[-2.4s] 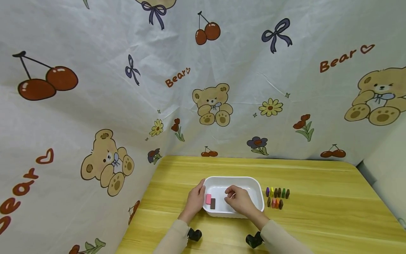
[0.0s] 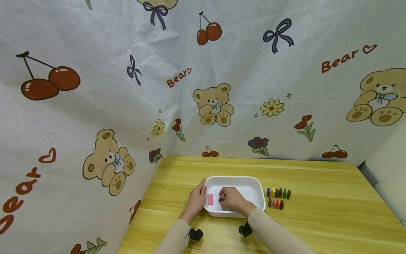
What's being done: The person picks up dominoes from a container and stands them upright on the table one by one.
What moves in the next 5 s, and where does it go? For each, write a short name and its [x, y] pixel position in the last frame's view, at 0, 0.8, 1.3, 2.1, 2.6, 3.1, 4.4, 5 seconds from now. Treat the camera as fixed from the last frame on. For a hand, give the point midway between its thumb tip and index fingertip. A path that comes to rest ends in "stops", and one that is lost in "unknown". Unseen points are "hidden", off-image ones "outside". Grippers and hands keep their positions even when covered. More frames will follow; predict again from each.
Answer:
dark brown domino: [221, 199] [231, 196] [244, 195] [268, 195] [282, 198] [288, 200] hidden [287, 205]
right hand: [225, 202] [233, 200] [244, 200] [269, 198] [284, 200] [291, 203] [277, 197] [256, 195]

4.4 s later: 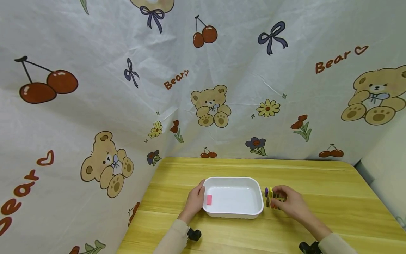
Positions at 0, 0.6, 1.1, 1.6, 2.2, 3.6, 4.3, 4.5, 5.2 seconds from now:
pink domino: [209, 200] [209, 200] [209, 200] [209, 200] [209, 200] [212, 199] [223, 199] [227, 199] [236, 198]
right hand: [275, 197] [254, 195] [235, 197] [224, 196] [216, 197] [215, 201] [226, 202] [229, 201] [237, 201]

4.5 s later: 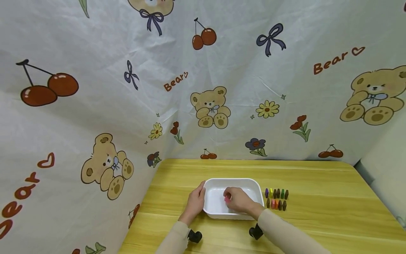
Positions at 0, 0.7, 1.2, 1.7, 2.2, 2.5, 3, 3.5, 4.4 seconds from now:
pink domino: [227, 200] [236, 199] [251, 197] [265, 196] [278, 195] [285, 195] [291, 198] [291, 203] [289, 205]
right hand: [229, 202] [238, 202] [253, 201] [266, 199] [279, 199] [286, 198] [292, 201] [292, 207] [291, 207]

